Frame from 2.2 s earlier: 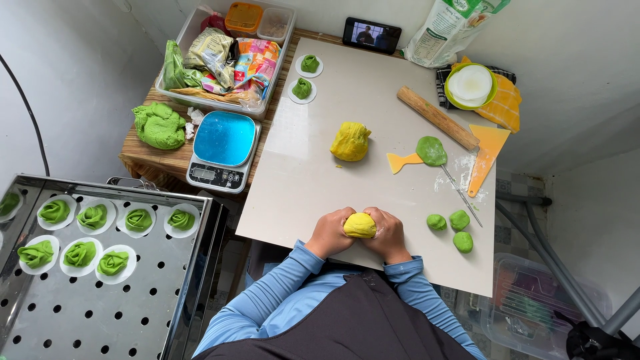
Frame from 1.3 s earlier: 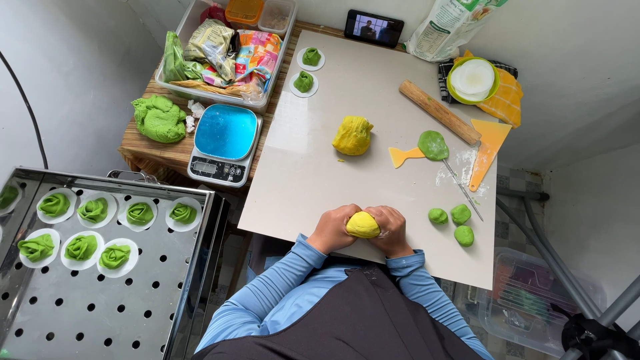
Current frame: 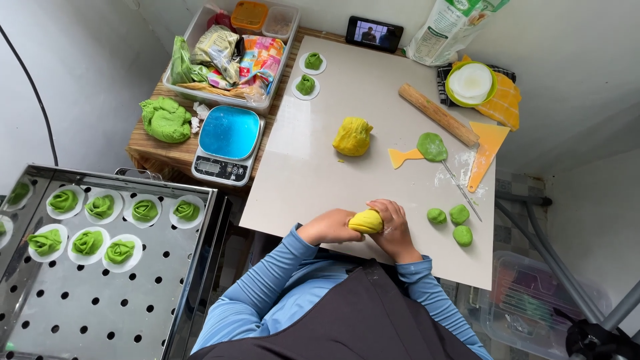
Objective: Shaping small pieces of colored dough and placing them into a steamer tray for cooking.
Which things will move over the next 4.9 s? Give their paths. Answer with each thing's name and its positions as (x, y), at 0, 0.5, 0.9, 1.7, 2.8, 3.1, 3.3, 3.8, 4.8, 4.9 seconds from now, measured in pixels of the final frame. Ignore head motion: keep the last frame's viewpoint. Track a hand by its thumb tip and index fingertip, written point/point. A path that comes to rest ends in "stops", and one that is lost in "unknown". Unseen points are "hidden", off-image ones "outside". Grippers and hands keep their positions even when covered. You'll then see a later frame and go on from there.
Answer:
smooth yellow dough piece: (366, 222) (361, 208) (357, 203) (362, 172) (357, 173) (358, 165) (358, 167) (352, 200) (354, 166) (354, 167)
left hand: (363, 237)/(360, 234) (352, 221)/(357, 195) (356, 200)/(356, 198) (354, 147)/(350, 156) (348, 164)/(346, 162) (349, 148)/(347, 151) (350, 150)/(347, 150) (344, 207)/(343, 196) (347, 143)/(345, 145) (347, 149)/(346, 148)
right hand: (362, 224)/(368, 205) (359, 223)/(357, 195) (355, 201)/(360, 208) (358, 143)/(363, 156) (353, 156)/(358, 165) (354, 142)/(360, 152) (355, 145)/(360, 153) (349, 200)/(356, 203) (351, 142)/(356, 148) (351, 148)/(354, 149)

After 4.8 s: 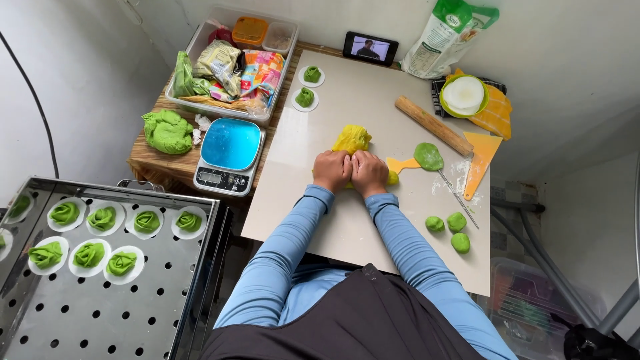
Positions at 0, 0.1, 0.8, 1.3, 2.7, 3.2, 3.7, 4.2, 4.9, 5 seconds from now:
smooth yellow dough piece: (356, 181) (356, 182) (356, 213) (351, 192) (353, 197) (359, 208) (347, 221) stops
rough yellow dough lump: (352, 141) (352, 141) (352, 141) (352, 141) (353, 135) (388, 132) stops
left hand: (349, 159)/(347, 160) (349, 164)/(347, 163) (353, 200)/(354, 197) (349, 160)/(346, 166) (352, 192)/(346, 193) (358, 211)/(351, 211) (336, 233)/(324, 210) (336, 233)/(329, 216) stops
right hand: (353, 158)/(358, 163) (353, 164)/(355, 164) (354, 198)/(357, 201) (354, 162)/(354, 166) (344, 147)/(350, 121) (356, 153)/(363, 129) (338, 199)/(340, 202) (336, 219)/(337, 216) (337, 227)/(342, 227) (336, 228)/(342, 224)

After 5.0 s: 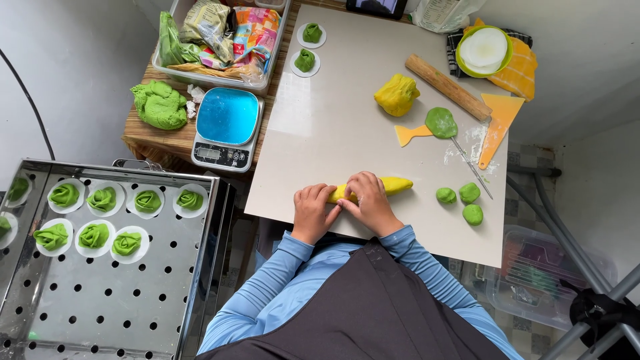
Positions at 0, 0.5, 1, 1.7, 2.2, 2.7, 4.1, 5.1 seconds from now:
smooth yellow dough piece: (356, 190) (355, 189) (356, 189) (361, 182) (368, 199) (367, 209) (371, 192) (372, 163)
left hand: (340, 206)/(334, 189) (338, 198)/(334, 187) (335, 199)/(338, 184) (353, 195)/(348, 183) (367, 219)/(355, 194) (375, 221)/(366, 204) (376, 194)/(366, 189) (377, 164)/(370, 145)
right hand: (341, 200)/(347, 197) (342, 192)/(341, 188) (345, 199)/(345, 184) (355, 188)/(362, 178) (370, 212)/(367, 194) (368, 188)/(382, 199) (373, 186)/(377, 187) (376, 155)/(375, 140)

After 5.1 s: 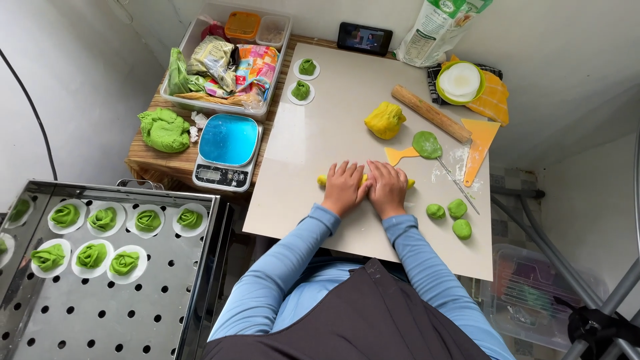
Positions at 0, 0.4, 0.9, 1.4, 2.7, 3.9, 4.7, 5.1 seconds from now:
smooth yellow dough piece: (365, 182) (365, 207) (365, 185) (366, 167) (362, 178) (368, 198) (362, 188) (354, 185)
left hand: (370, 183)/(363, 166) (364, 200)/(356, 201) (361, 179)/(361, 174) (363, 160)/(363, 148) (365, 186)/(356, 169) (364, 211)/(361, 192) (346, 178)/(351, 183) (337, 164)/(332, 162)
right hand: (369, 175)/(368, 161) (367, 200)/(376, 206) (365, 176)/(369, 178) (366, 150)/(368, 151) (361, 165)/(366, 168) (371, 211)/(371, 184) (365, 196)/(377, 190) (354, 194)/(366, 191)

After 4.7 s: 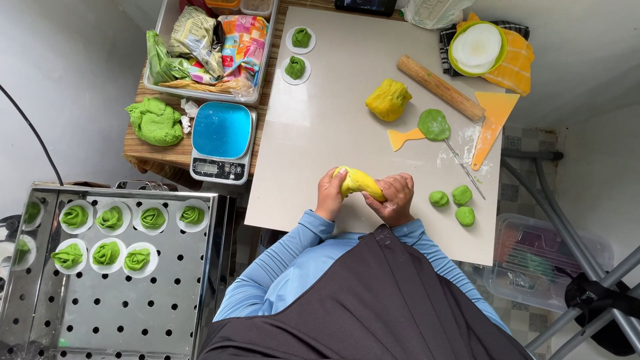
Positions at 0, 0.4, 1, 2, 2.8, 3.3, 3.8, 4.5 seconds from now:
smooth yellow dough piece: (360, 183) (351, 182) (360, 192) (355, 190) (365, 219) (368, 219) (369, 210) (367, 213)
left hand: (344, 170)/(349, 175) (333, 158)/(328, 155) (355, 175)/(345, 186) (348, 186)/(331, 155) (370, 241)/(372, 215) (363, 214)/(346, 200) (358, 212)/(353, 213) (347, 213)/(350, 216)
right hand: (362, 194)/(375, 186) (350, 195)/(362, 191) (358, 196)/(372, 199) (337, 217)/(347, 184) (373, 231)/(355, 198) (371, 229)/(364, 202) (370, 220)/(377, 198) (369, 221)/(374, 204)

